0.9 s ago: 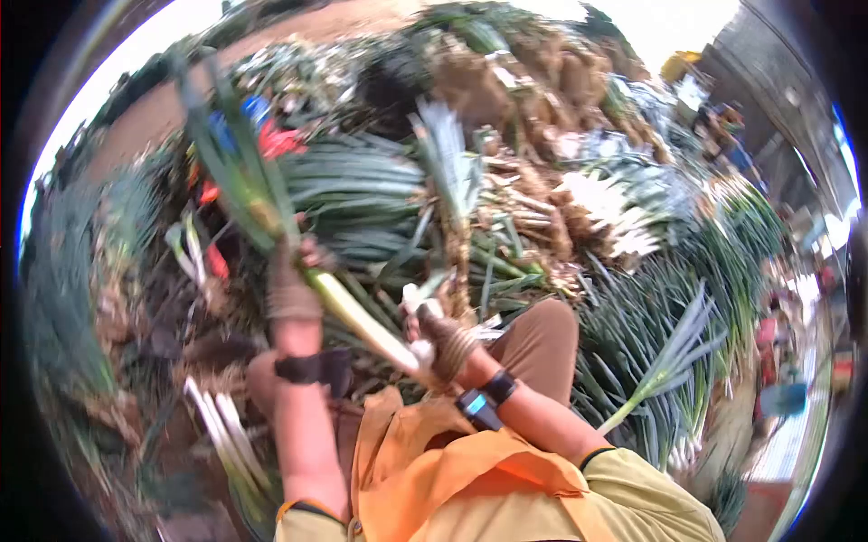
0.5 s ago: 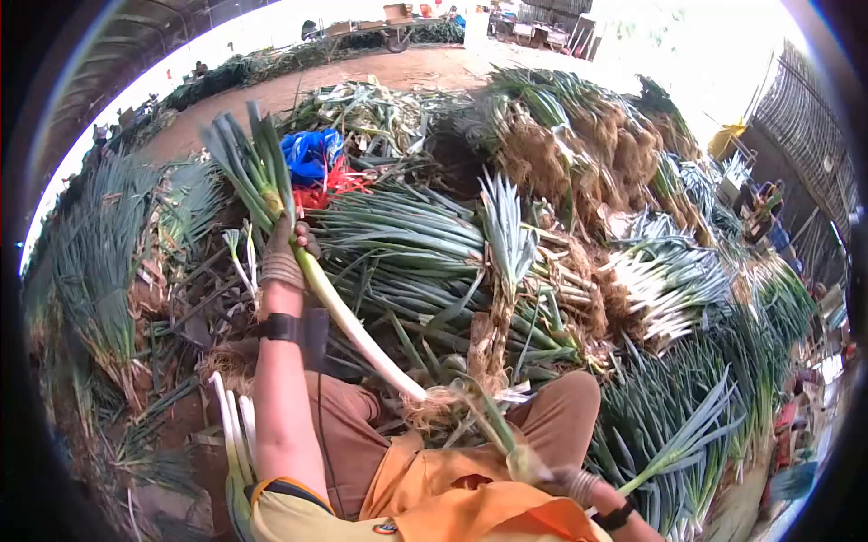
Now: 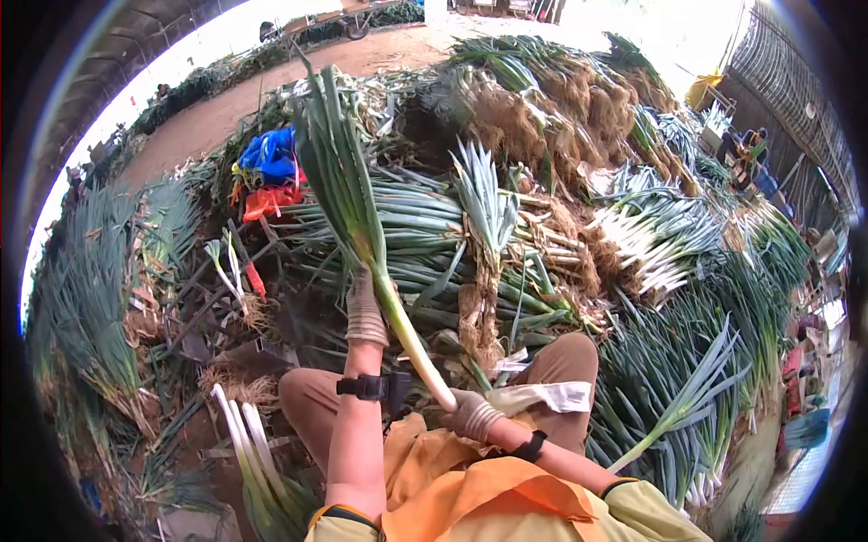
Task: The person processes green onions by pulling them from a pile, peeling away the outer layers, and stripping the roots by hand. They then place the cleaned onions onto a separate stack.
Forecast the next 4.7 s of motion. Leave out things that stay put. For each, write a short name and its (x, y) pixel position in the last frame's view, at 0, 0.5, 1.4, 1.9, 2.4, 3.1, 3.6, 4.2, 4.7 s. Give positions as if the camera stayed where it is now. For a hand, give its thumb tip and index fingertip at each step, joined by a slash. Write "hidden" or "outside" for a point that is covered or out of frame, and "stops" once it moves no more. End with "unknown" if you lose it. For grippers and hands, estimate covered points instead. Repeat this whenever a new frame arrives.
large green onion with white stalk: (381, 282) (377, 305) (383, 310) (358, 297) (287, 266) (249, 270) (336, 294) (379, 282) (374, 274)
long outer onion leaf with sheath: hidden hidden hidden (388, 287) (367, 286) (437, 322) stops
left hand: (356, 264)/(381, 267) (395, 320)/(403, 323) (442, 406)/(448, 403) (347, 263)/(347, 268) (259, 216)/(274, 204) (226, 217)/(234, 210) (321, 275)/(335, 271) (380, 270)/(382, 272) (364, 240)/(361, 243)
right hand: (435, 414)/(436, 402) (449, 431)/(453, 430) (451, 413)/(453, 408) (450, 379)/(439, 356) (468, 388)/(459, 371) (514, 428)/(509, 418) (445, 405)/(439, 391) (467, 405)/(469, 400) (475, 435)/(476, 428)

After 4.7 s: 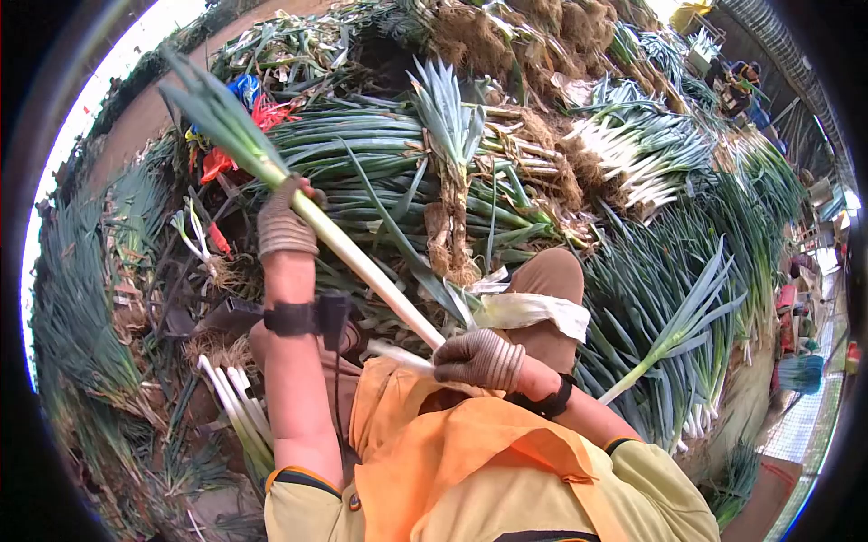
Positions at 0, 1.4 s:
large green onion with white stalk: (304, 206) (223, 205)
left hand: (292, 172)/(292, 176) (203, 217)/(202, 206)
right hand: (441, 374)/(443, 365) (507, 353)/(499, 338)

